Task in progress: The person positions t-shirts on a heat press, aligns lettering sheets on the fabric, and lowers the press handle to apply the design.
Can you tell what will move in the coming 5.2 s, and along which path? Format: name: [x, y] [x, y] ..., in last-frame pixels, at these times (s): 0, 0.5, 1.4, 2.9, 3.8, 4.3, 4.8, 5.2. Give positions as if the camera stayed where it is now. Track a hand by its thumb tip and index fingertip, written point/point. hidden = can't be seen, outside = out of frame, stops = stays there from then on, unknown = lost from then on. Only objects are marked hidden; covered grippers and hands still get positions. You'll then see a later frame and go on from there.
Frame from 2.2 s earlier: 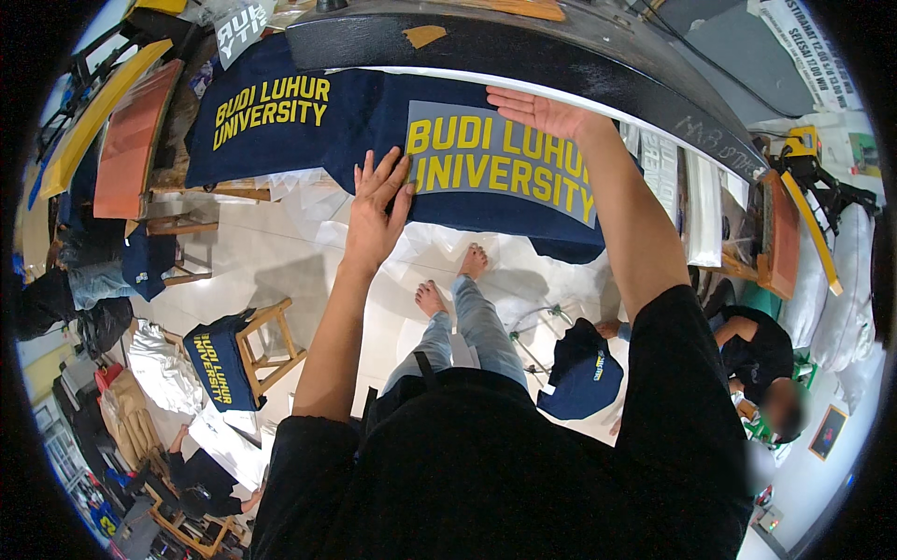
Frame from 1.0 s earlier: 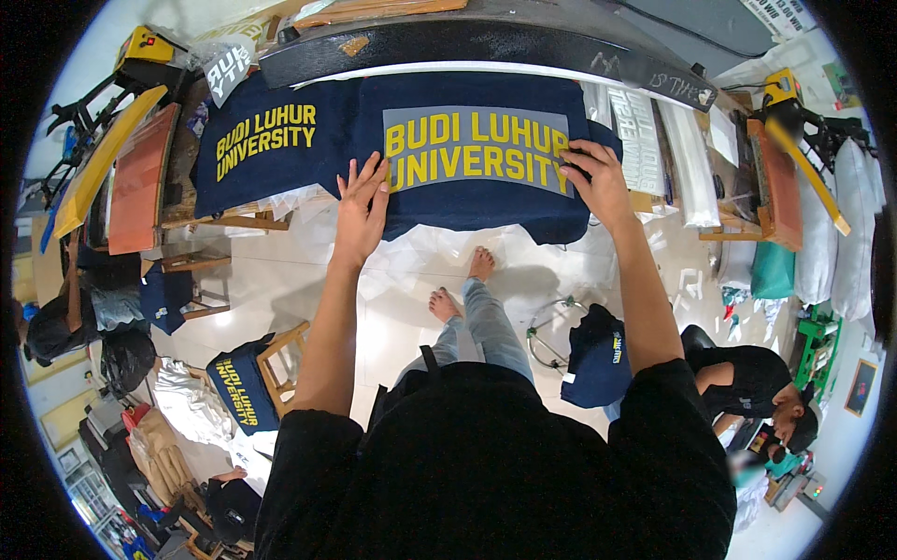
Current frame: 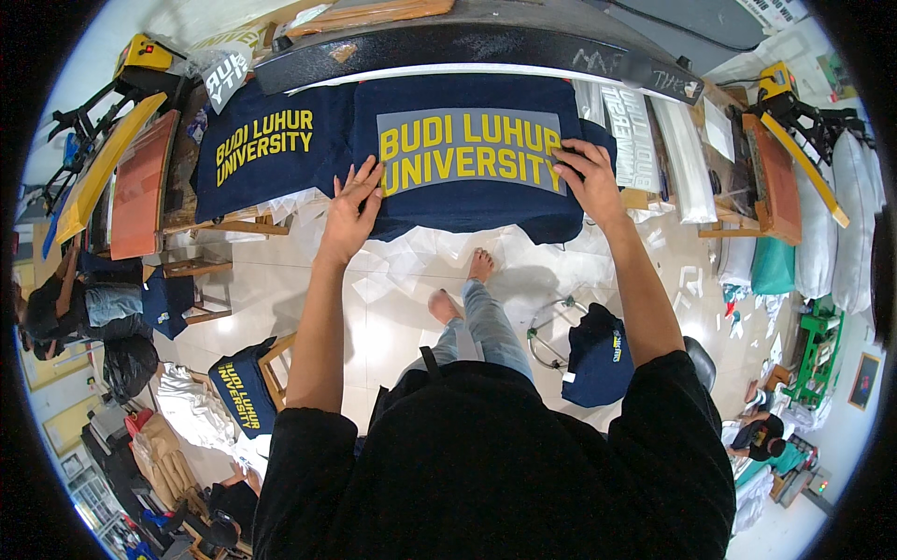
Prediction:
black heat press top plate with handle: [476, 34] [476, 34] [476, 34] [482, 24] hidden hidden hidden [318, 93]

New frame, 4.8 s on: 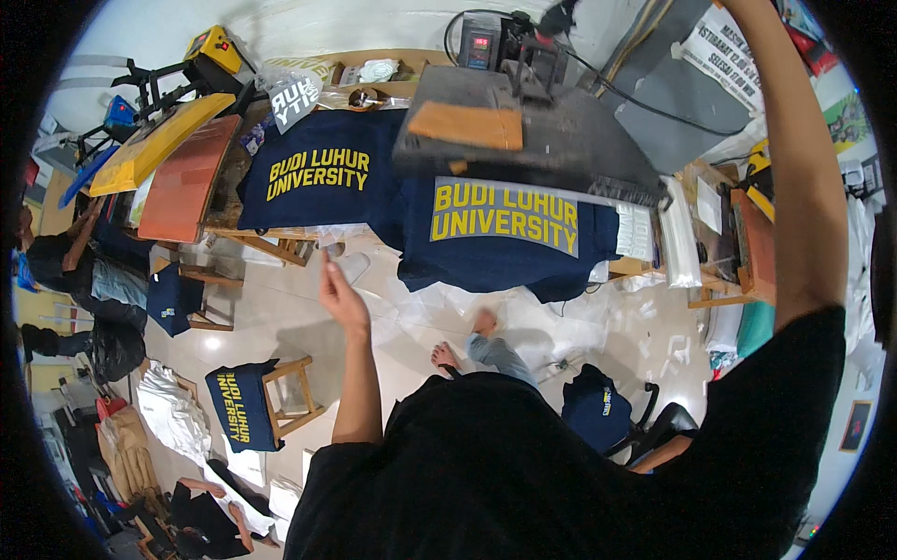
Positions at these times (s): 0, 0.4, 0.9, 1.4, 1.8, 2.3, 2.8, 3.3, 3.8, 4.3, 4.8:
black heat press top plate with handle: hidden [460, 166] [465, 180] [480, 181] [477, 169] [484, 159] [492, 159] [464, 173] [457, 163] [472, 149] [450, 149]
left hand: [325, 270]/[319, 253] [559, 220]/[542, 162] [526, 236]/[500, 192] [377, 491]/[381, 498] [385, 449]/[387, 449] [336, 485]/[339, 489] [383, 463]/[382, 464] [325, 398]/[318, 395] [451, 240]/[441, 210] [480, 261]/[449, 228] [500, 248]/[458, 224]

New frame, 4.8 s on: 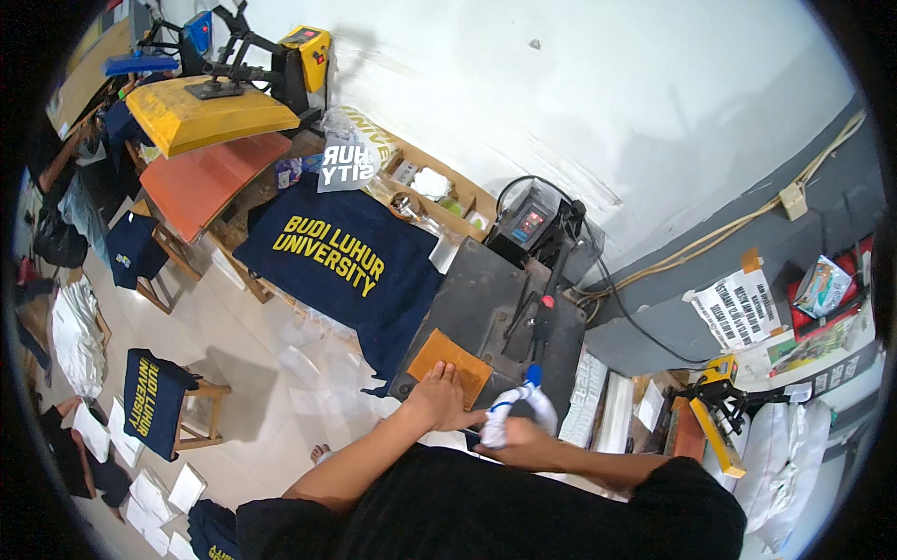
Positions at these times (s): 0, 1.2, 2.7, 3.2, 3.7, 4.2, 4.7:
black heat press top plate with handle: [493, 333] [499, 341] [489, 310] [473, 332] [486, 349] [492, 341] [499, 337]
left hand: [481, 416]/[453, 375] [485, 450]/[502, 421] [538, 423]/[503, 406] [544, 402]/[525, 390] [490, 367]/[475, 325] [484, 407]/[468, 362] [492, 406]/[472, 359]
right hand: [476, 450]/[483, 439] [481, 439]/[497, 427] [453, 392]/[459, 374] [458, 434]/[464, 428] [470, 454]/[470, 444] [477, 447]/[482, 440] [480, 442]/[485, 433]

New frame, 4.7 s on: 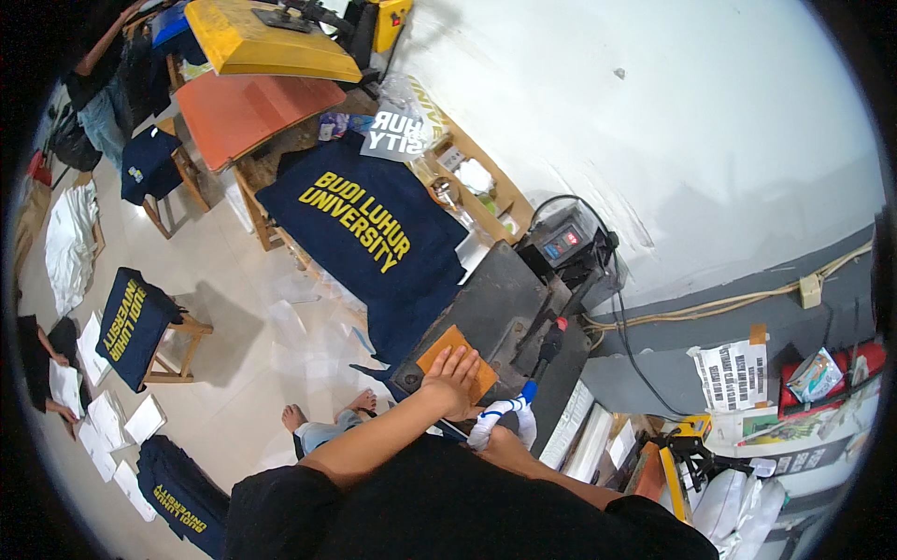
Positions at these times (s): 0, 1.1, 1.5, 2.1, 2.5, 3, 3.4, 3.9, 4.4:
navy t-shirt: [376, 370] [462, 382] [490, 408] [481, 410] [487, 407] [463, 404] stops
black heat press top plate with handle: [498, 343] [571, 332] [536, 332] stops
left hand: [485, 412]/[474, 361] [380, 325]/[370, 330] [457, 404]/[457, 382] [450, 373]/[453, 336] [449, 384]/[458, 350] [448, 379]/[452, 352] [448, 373]/[451, 352] [462, 384]/[467, 363] [453, 376]/[456, 356]
right hand: [464, 445]/[469, 437] [770, 223]/[784, 227] [742, 381]/[739, 367] [529, 443]/[532, 450] [490, 426]/[500, 408] [470, 393]/[479, 372] [480, 395]/[483, 382] stops

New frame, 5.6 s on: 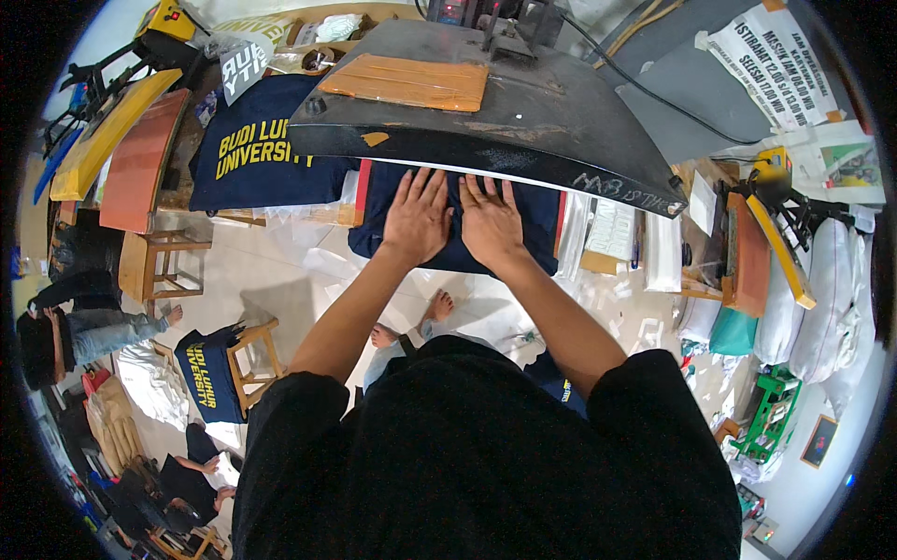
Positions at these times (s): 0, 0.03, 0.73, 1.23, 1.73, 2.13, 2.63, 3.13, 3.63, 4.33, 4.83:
left hand: [443, 211]/[436, 171] [443, 213]/[438, 172] [426, 216]/[414, 174] [396, 226]/[390, 185] [399, 218]/[399, 177] [396, 226]/[397, 186] [418, 244]/[406, 193] [431, 247]/[417, 198] [305, 215]/[284, 193] [301, 368]/[276, 361] [309, 372]/[285, 362]
right hand: [476, 210]/[477, 182] [470, 211]/[469, 180] [515, 223]/[526, 191] [519, 262]/[520, 223] [531, 265]/[524, 229] [542, 247]/[534, 217] [529, 247]/[530, 214] [523, 247]/[525, 210] [612, 212]/[631, 201] [536, 242]/[570, 192] [537, 249]/[561, 202]

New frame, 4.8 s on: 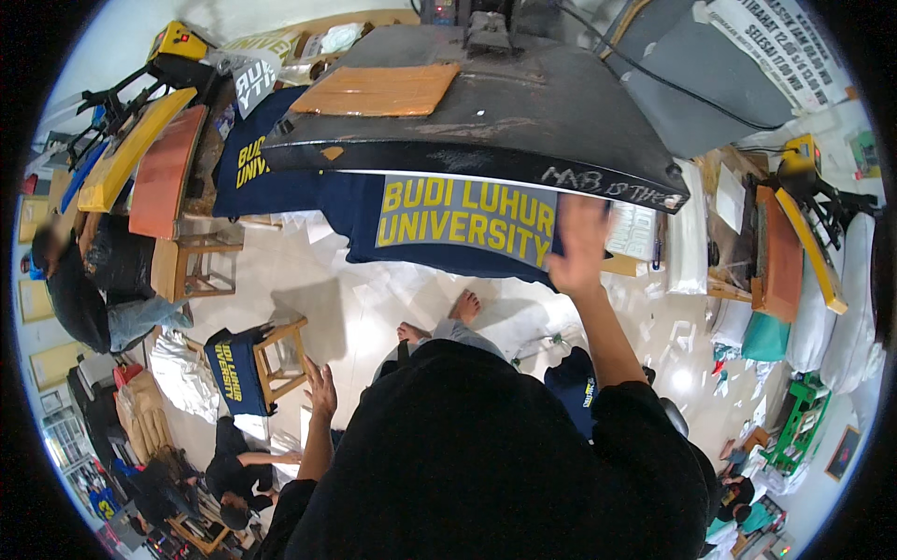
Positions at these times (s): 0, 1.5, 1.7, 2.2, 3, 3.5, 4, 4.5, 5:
clear lettering transfer sheet: [467, 216] [451, 217] [460, 217] [449, 223] [291, 371] [302, 334] hidden hidden hidden
left hand: [327, 369]/[305, 359] [302, 353]/[287, 338] [299, 350]/[285, 335] [296, 357]/[280, 345] [341, 374]/[320, 366] [337, 361]/[333, 356] [378, 143]/[377, 129] [368, 149]/[366, 137] [376, 226]/[350, 186]
right hand: [541, 250]/[566, 199] [565, 209]/[567, 181] [564, 206]/[574, 182] [574, 200]/[592, 181] [349, 454]/[334, 446] [519, 251]/[517, 237] [594, 176]/[598, 170] [576, 181]/[589, 167] [510, 239]/[537, 196]

